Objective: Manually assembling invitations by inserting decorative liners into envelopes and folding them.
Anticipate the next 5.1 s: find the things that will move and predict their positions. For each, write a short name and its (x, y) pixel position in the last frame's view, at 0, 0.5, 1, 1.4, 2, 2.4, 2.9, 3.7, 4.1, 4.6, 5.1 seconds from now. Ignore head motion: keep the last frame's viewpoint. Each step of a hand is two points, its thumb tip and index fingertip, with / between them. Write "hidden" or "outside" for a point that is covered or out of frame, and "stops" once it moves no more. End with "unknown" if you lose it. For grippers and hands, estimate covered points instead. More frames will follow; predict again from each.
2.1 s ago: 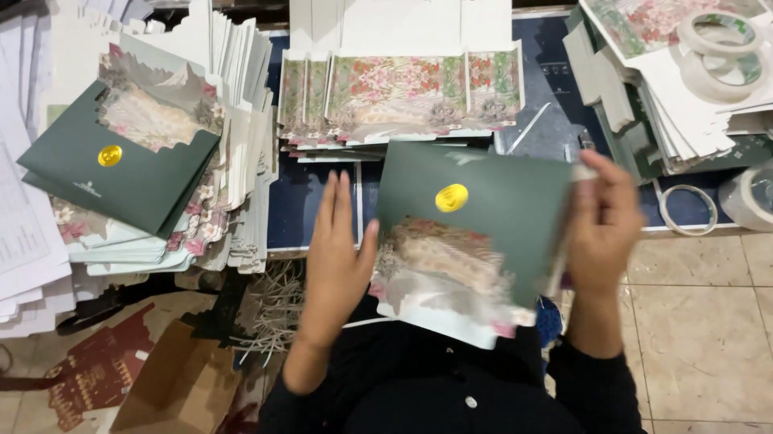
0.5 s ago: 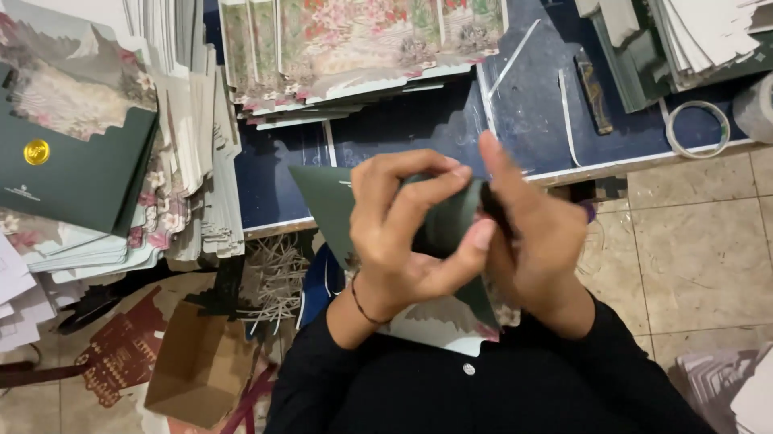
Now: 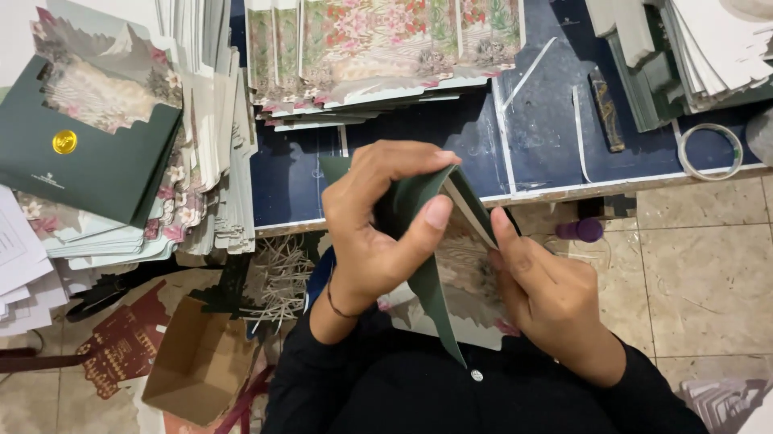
green envelope with floral liner: (429, 253) (434, 258) (419, 248) (403, 212) (404, 207) (386, 206) (59, 83) (66, 105) stops
green envelope with floral liner: (380, 39) (380, 39) (380, 39) (380, 39) (380, 39) (380, 39) (343, 21) (395, 147) (492, 166) (528, 207) (500, 281)
left hand: (444, 197)/(445, 167) (453, 181)/(462, 166) (464, 197)/(446, 153) (477, 215)/(497, 168) (479, 198)/(505, 159) (420, 198)/(441, 144) (20, 155)/(44, 170) (341, 144)/(346, 122) (375, 133)/(380, 167) (410, 190)/(415, 181) (444, 206)/(459, 181)
right hand: (501, 249)/(501, 218) (514, 258)/(507, 227) (497, 269)/(515, 184) (507, 241)/(526, 170) (491, 251)/(516, 171) (456, 231)/(456, 157) (407, 103)/(402, 53) (488, 243)/(479, 164) (603, 155)/(633, 103) (635, 185)/(676, 132) outside/(649, 319)

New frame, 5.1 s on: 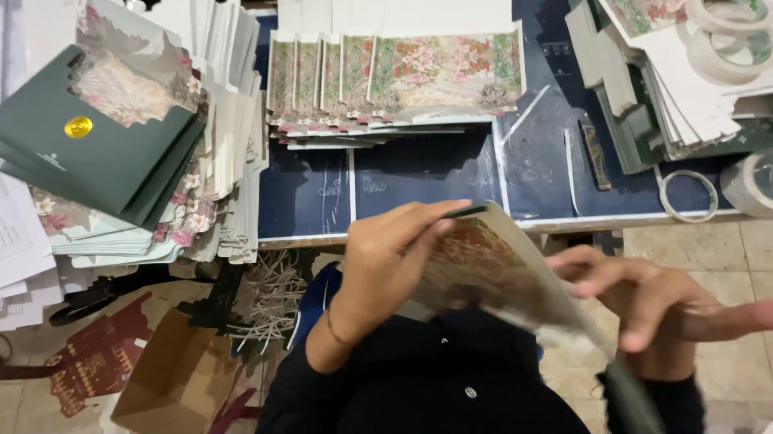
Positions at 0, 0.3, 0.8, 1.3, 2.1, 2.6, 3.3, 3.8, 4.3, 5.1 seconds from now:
green envelope with floral liner: (507, 271) (532, 272) (503, 274) (535, 256) (546, 212) (563, 203) (469, 226) (440, 247) (429, 263) (420, 257)
left hand: (449, 224)/(463, 203) (478, 219)/(482, 211) (483, 239)/(490, 222) (482, 264)/(485, 224) (432, 256)/(472, 224) (463, 262)/(475, 217) (409, 196)/(402, 147) (519, 217)/(507, 178) (524, 248)/(520, 216) (467, 200)/(454, 171)
right hand: (772, 308)/(631, 333) (547, 235)/(509, 196) (519, 222)/(517, 210) (582, 191)/(583, 184) (478, 261)/(494, 220) (511, 242)/(480, 231) (560, 168)/(557, 151) (523, 194)/(517, 180) (518, 214)/(522, 207) (489, 258)/(488, 207)

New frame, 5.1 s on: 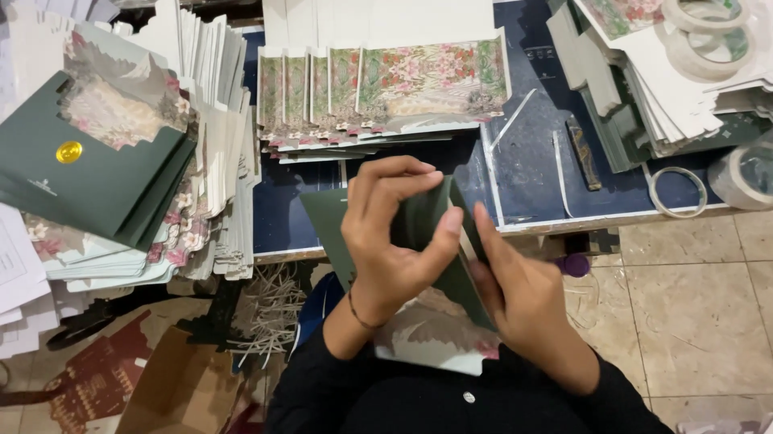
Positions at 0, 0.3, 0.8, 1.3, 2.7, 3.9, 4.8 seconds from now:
green envelope with floral liner: (411, 268) (417, 272) (413, 276) (419, 222) (99, 117) (77, 133) (77, 133)
green envelope with floral liner: (432, 65) (432, 65) (432, 65) (432, 65) (432, 70) (471, 207) (511, 294)
left hand: (457, 209)/(443, 181) (454, 216)/(452, 186) (433, 198)/(439, 185) (481, 229)/(504, 198) (27, 165)/(36, 155) (370, 181)/(362, 216) (442, 232)/(447, 214)
right hand: (483, 264)/(480, 213) (484, 275)/(488, 235) (481, 290)/(480, 234) (509, 255)/(526, 188) (476, 139)/(461, 105) (568, 196)/(587, 167) (542, 262)/(497, 216)

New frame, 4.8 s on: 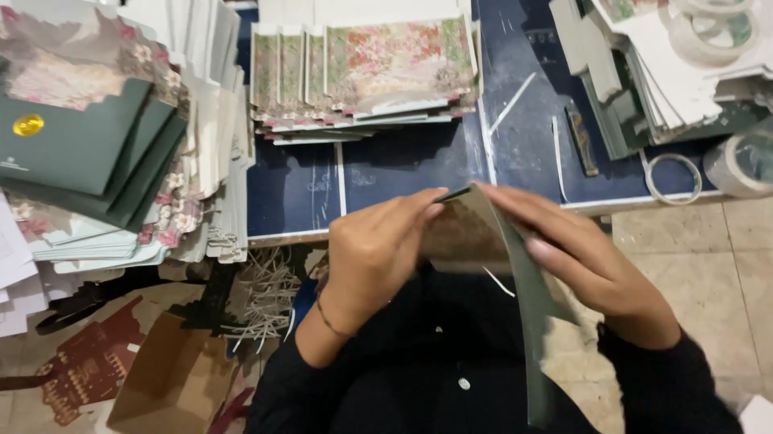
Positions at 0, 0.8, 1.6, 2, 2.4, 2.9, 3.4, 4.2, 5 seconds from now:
green envelope with floral liner: (507, 265) (498, 258) (544, 224) (534, 215) (555, 224) (490, 204) (416, 239) (402, 252) (417, 255)
left hand: (438, 209)/(443, 190) (485, 223)/(488, 201) (466, 250)/(473, 223) (448, 241)/(462, 208) (467, 310)/(473, 228) (372, 223)/(365, 174) (510, 224)/(480, 171) (512, 250)/(496, 217) (474, 214)/(457, 183)
right hand: (537, 240)/(493, 195) (515, 198)/(515, 191) (556, 170)/(592, 149) (464, 263)/(475, 215) (503, 273)/(473, 260) (632, 155)/(622, 130) (512, 193)/(508, 180) (513, 213)/(514, 213) (480, 237)/(488, 186)

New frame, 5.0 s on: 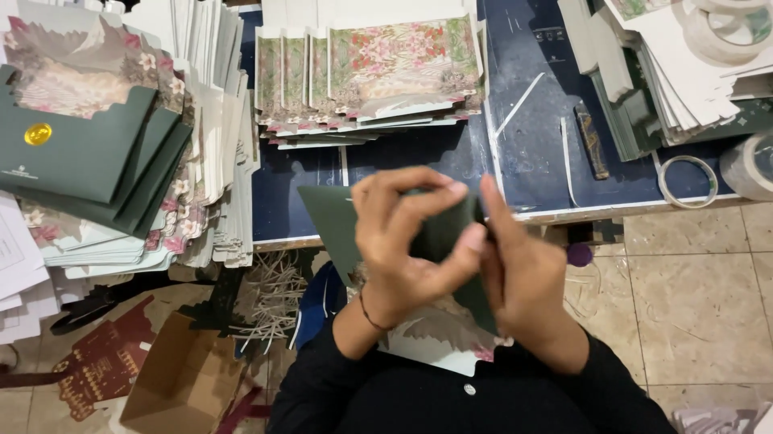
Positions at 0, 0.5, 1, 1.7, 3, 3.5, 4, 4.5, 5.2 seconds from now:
green envelope with floral liner: (417, 268) (419, 270) (422, 278) (413, 217) (93, 93) (78, 110) stops
green envelope with floral liner: (403, 51) (403, 51) (403, 51) (403, 51) (405, 45) (401, 107) (481, 182) (500, 198) (501, 263)
left hand: (475, 226)/(457, 194) (444, 221)/(446, 187) (442, 200)/(451, 182) (474, 226)/(498, 187) (31, 139)/(29, 144) (273, 122)/(306, 118) (380, 188)/(393, 163) (391, 188)/(387, 209) (425, 208)/(434, 189)
right hand: (483, 246)/(491, 194) (483, 270)/(485, 233) (499, 277)/(491, 238) (506, 250)/(524, 182) (456, 120)/(439, 91) (472, 176)/(453, 174) (567, 170)/(644, 105) (598, 185)/(606, 168) (760, 259)/(612, 239)

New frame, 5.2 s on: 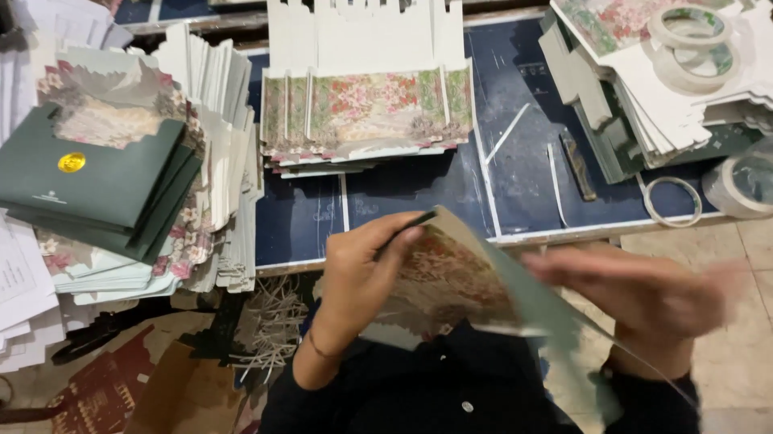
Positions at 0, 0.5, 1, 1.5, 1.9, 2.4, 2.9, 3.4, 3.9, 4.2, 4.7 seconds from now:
green envelope with floral liner: (483, 283) (474, 284) (484, 265) (527, 238) (523, 238) (511, 226) (462, 221) (360, 291) (342, 322) (338, 328) (358, 291)
left hand: (415, 234)/(424, 216) (461, 234)/(463, 230) (464, 257)/(471, 219) (452, 278)/(463, 251) (449, 277)/(464, 250) (441, 279)/(456, 237) (379, 250)/(379, 211) (416, 235)/(411, 199) (457, 263)/(440, 223) (458, 260)/(447, 234) (446, 231)/(427, 203)
right hand: (718, 276)/(587, 260) (492, 225)/(487, 210) (524, 210)/(522, 207) (576, 185)/(580, 178) (530, 212)/(574, 178) (469, 268)/(468, 246) (589, 172)/(605, 138) (474, 206)/(473, 195) (483, 204)/(487, 199) (494, 221)/(488, 208) (465, 245)/(470, 195)

